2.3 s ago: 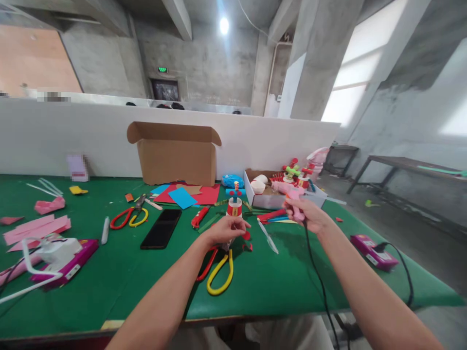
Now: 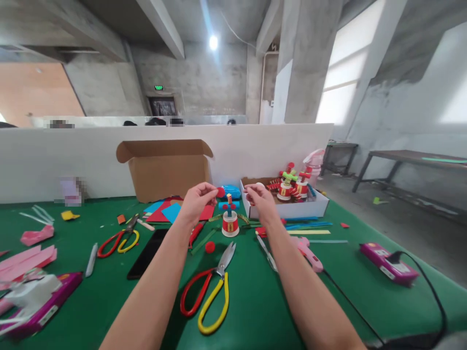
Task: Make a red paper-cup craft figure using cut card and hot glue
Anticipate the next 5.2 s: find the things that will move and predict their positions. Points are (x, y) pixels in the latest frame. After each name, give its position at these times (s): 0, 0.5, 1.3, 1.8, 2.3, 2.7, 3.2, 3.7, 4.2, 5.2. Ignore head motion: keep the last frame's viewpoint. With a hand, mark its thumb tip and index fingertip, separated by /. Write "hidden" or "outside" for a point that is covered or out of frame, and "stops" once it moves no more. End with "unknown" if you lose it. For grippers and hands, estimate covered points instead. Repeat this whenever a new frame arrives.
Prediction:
red round cap: (221, 193) (224, 185) (228, 189) (230, 190) stops
left hand: (221, 190)/(217, 193) (224, 183)/(221, 185) (227, 188)/(226, 190) stops
right hand: (245, 186)/(245, 188) (226, 199)/(229, 193) (226, 199)/(228, 198) stops

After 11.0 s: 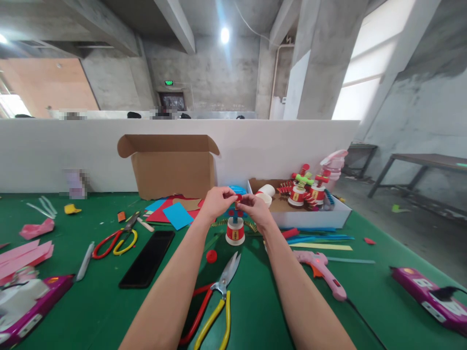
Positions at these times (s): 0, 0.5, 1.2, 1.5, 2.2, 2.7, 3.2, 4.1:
left hand: (237, 196)/(236, 200) (236, 196)/(235, 200) (236, 196)/(236, 200) (237, 195)/(236, 200) (237, 196)/(236, 200) (237, 196)/(236, 201) (236, 195)/(236, 200) (227, 187)/(228, 192)
right hand: (234, 204)/(238, 200) (234, 203)/(237, 200) (234, 204)/(238, 200) (234, 204)/(238, 200) (234, 204)/(238, 199) (234, 204)/(238, 199) (234, 205)/(238, 199) (249, 189)/(243, 193)

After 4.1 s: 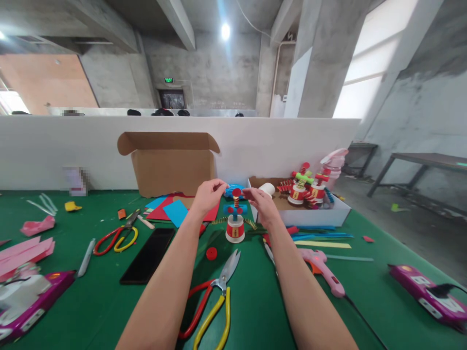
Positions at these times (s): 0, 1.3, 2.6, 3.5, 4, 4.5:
left hand: (227, 185)/(229, 190) (237, 191)/(237, 194) stops
right hand: (249, 187)/(243, 191) (231, 198)/(231, 198) (233, 201)/(234, 198) stops

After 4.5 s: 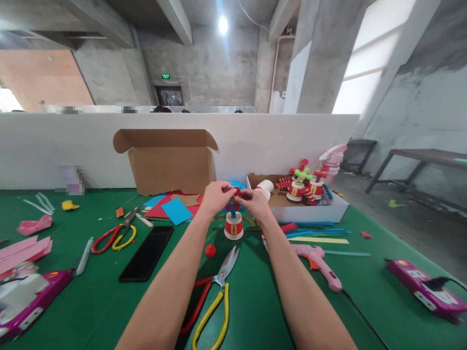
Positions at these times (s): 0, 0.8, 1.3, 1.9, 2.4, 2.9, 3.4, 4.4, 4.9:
left hand: (235, 189)/(235, 193) (235, 190)/(235, 194) (235, 190)/(235, 194) (235, 190)/(235, 194) (225, 179)/(224, 181) (209, 176)/(213, 175) (200, 174)/(205, 172) (200, 215)/(206, 211) (203, 223)/(208, 219)
right hand: (233, 198)/(233, 196) (232, 198)/(233, 196) (232, 198)/(233, 195) (233, 198)/(233, 195) (248, 185)/(247, 188) (240, 208)/(244, 193) (255, 211)/(257, 210) (243, 255)/(253, 273) (235, 259)/(242, 276)

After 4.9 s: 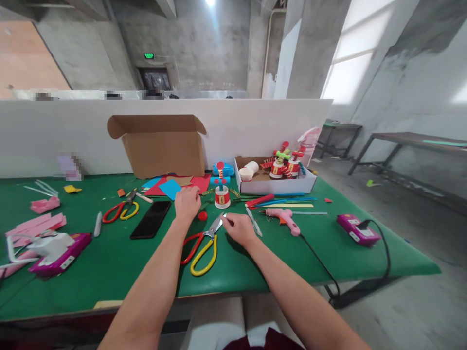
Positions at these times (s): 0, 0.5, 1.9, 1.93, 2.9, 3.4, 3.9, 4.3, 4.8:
left hand: (196, 194)/(200, 192) (191, 191)/(195, 188) (194, 192)/(198, 190) (193, 192)/(197, 190) (188, 187)/(192, 182) (175, 186)/(178, 182) (190, 205)/(189, 203) (195, 206)/(196, 202) (191, 183)/(191, 179)
right hand: (222, 217)/(228, 229) (222, 222)/(227, 233) (294, 222)/(297, 227) (295, 222)/(298, 227) (238, 192)/(237, 199) (217, 207)/(226, 219) (208, 220)/(217, 229) stops

